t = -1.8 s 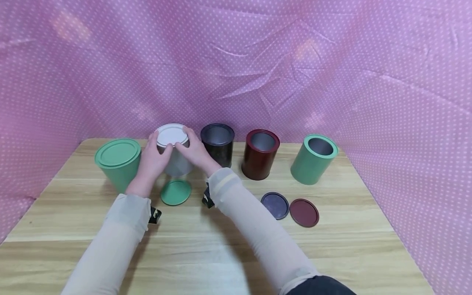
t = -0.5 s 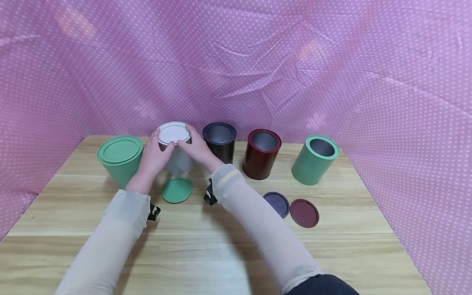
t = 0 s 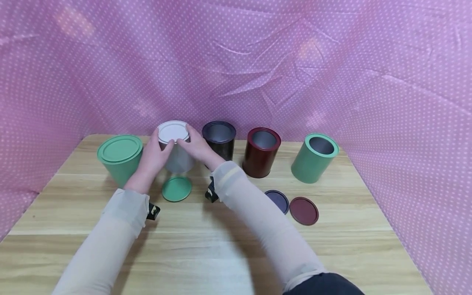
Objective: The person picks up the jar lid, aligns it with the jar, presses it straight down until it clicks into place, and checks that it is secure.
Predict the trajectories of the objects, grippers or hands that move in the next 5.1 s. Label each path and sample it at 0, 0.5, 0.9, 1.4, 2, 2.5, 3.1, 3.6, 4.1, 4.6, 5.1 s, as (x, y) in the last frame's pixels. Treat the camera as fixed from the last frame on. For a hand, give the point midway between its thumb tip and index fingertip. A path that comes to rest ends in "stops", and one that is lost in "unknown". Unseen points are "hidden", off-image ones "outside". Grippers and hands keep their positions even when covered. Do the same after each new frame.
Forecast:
left hand: (161, 133) (161, 132) (162, 136) (178, 155) (219, 177) (248, 186) (265, 194) (266, 197) stops
right hand: (180, 131) (180, 134) (184, 139) (205, 155) (247, 173) (271, 184) (280, 196) (278, 201) stops

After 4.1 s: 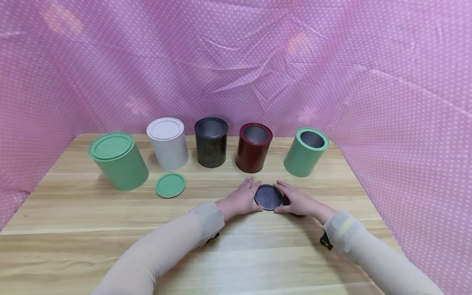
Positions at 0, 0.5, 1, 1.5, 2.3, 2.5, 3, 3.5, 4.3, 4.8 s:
black round lid: (268, 197) (267, 196) (266, 195) (266, 194) (266, 193) (265, 191) (256, 183) (246, 176) (224, 161) (215, 151)
left hand: (258, 195) (258, 197) (257, 196) (257, 195) (259, 194) (258, 193) (249, 184) (237, 176) (216, 162) (206, 153)
right hand: (271, 196) (271, 197) (269, 197) (269, 195) (269, 194) (268, 193) (259, 185) (249, 177) (231, 164) (222, 153)

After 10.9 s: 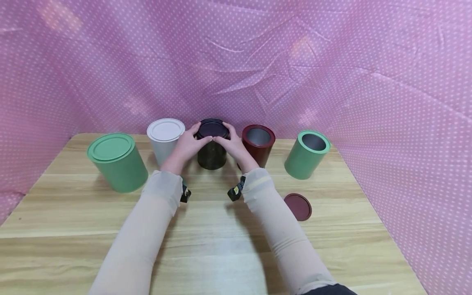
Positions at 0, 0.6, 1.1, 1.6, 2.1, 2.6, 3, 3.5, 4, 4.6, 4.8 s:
left hand: (202, 129) (203, 132) (203, 132) (203, 130) (202, 129) (207, 134) (226, 144) (259, 171) (283, 189) (289, 195) (289, 198)
right hand: (216, 129) (217, 132) (217, 131) (216, 130) (221, 130) (228, 141) (249, 152) (280, 164) (299, 178) (302, 194) (302, 199)

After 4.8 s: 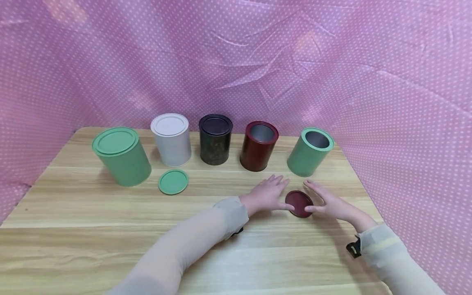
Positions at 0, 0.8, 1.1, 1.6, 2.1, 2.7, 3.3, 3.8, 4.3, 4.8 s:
dark red round lid: (299, 204) (299, 203) (299, 204) (299, 204) (298, 204) (301, 204) (297, 199) (295, 193) (293, 185) (286, 178)
right hand: (301, 195) (301, 201) (301, 203) (300, 204) (300, 204) (302, 203) (298, 200) (297, 193) (294, 185) (287, 178)

